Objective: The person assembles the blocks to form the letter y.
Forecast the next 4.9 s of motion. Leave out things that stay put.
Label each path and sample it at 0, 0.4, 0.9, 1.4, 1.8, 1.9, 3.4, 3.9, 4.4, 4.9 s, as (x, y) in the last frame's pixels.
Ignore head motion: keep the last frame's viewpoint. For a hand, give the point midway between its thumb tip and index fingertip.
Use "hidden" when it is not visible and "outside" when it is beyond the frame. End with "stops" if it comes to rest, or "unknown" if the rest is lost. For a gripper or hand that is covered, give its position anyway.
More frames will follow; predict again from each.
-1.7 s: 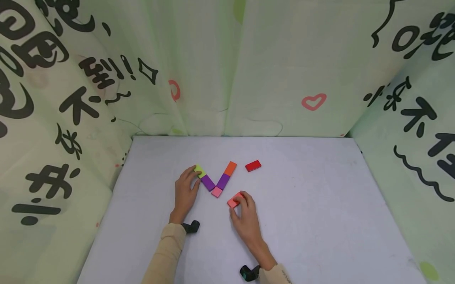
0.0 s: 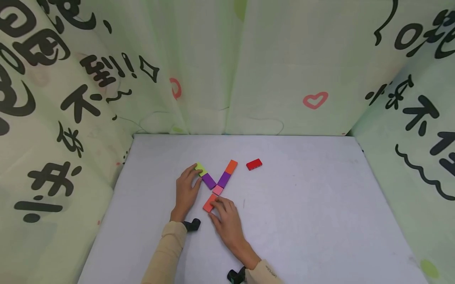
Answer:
red rectangular block: (254, 164) (254, 164) (254, 164) (254, 164) (254, 164) (254, 164) (254, 164) (254, 164) (253, 166) (250, 173)
right hand: (216, 207) (217, 205) (216, 205) (217, 204) (221, 202) (226, 199) (262, 163) (260, 163) (258, 165) (255, 173)

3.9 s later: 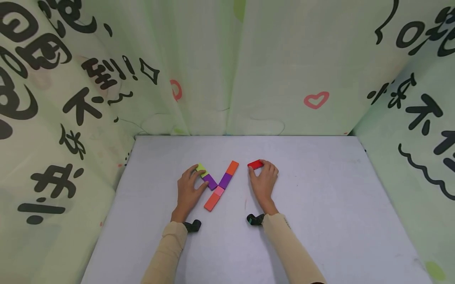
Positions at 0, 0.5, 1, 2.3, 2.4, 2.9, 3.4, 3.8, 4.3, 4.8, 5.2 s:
red rectangular block: (255, 165) (254, 166) (251, 174) (227, 202) (224, 205) (211, 217) (205, 223) (204, 221) (202, 221) (202, 217) (202, 217)
left hand: (213, 176) (206, 173) (207, 174) (207, 168) (207, 168) (207, 169) (206, 168) (202, 173) (205, 173) stops
right hand: (261, 164) (259, 166) (256, 174) (232, 202) (229, 205) (217, 217) (211, 223) (209, 223) (209, 222) stops

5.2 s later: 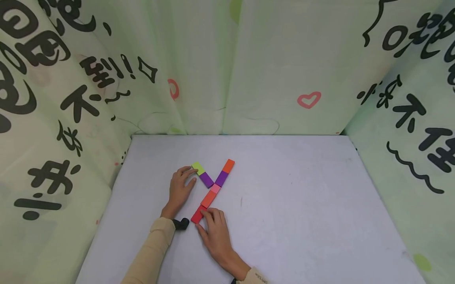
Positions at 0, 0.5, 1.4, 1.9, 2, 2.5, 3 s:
right hand: (205, 216) (204, 215) (233, 186) (237, 170) stops

